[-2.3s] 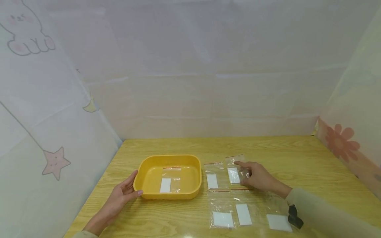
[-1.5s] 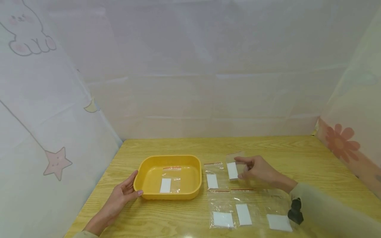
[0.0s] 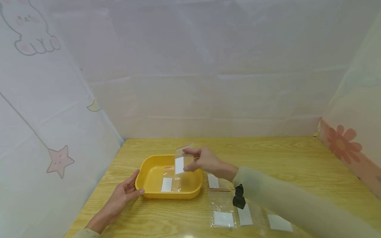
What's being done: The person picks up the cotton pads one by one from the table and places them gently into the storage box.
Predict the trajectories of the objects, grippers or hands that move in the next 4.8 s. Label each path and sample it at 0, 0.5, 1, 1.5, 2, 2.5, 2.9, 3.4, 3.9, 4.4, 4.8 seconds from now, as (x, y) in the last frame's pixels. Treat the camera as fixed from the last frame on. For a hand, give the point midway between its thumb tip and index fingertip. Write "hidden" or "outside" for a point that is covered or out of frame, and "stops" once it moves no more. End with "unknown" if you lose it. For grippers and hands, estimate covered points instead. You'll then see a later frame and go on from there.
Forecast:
cotton pad in clear zip bag: (183, 161) (172, 169) (171, 176) (170, 179) stops
cotton pad in clear zip bag: (215, 181) (215, 181) (215, 181) (215, 181) (215, 181) (215, 181) (215, 181) (218, 177) (226, 172) stops
right hand: (186, 160) (175, 167) (172, 175) (171, 178) (172, 178) (182, 174) (217, 165) (225, 179) (231, 175) stops

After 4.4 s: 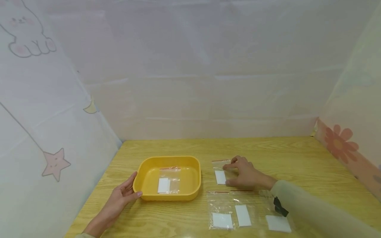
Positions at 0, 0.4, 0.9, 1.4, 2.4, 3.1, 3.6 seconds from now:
cotton pad in clear zip bag: (223, 174) (222, 173) (223, 173) (225, 172) (224, 170) (224, 162) (217, 152)
right hand: (228, 177) (228, 177) (229, 175) (232, 177) (227, 171) (228, 161) (222, 152)

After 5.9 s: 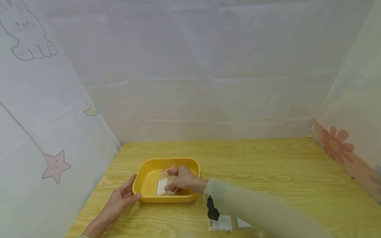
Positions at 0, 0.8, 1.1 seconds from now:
right hand: (169, 182) (180, 177) (206, 174)

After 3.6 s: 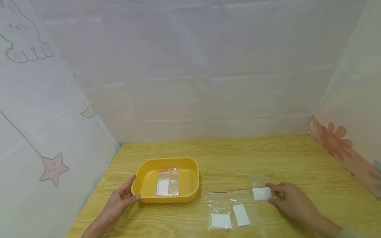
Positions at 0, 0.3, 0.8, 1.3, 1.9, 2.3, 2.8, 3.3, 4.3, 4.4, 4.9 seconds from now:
cotton pad in clear zip bag: (261, 188) (262, 188) (263, 184) (260, 179) (228, 163) (198, 161) (175, 168) (166, 176) (167, 182) stops
right hand: (272, 194) (273, 190) (270, 184) (267, 177) (235, 162) (204, 160) (180, 166) (169, 173) (170, 181) (170, 182) (179, 176)

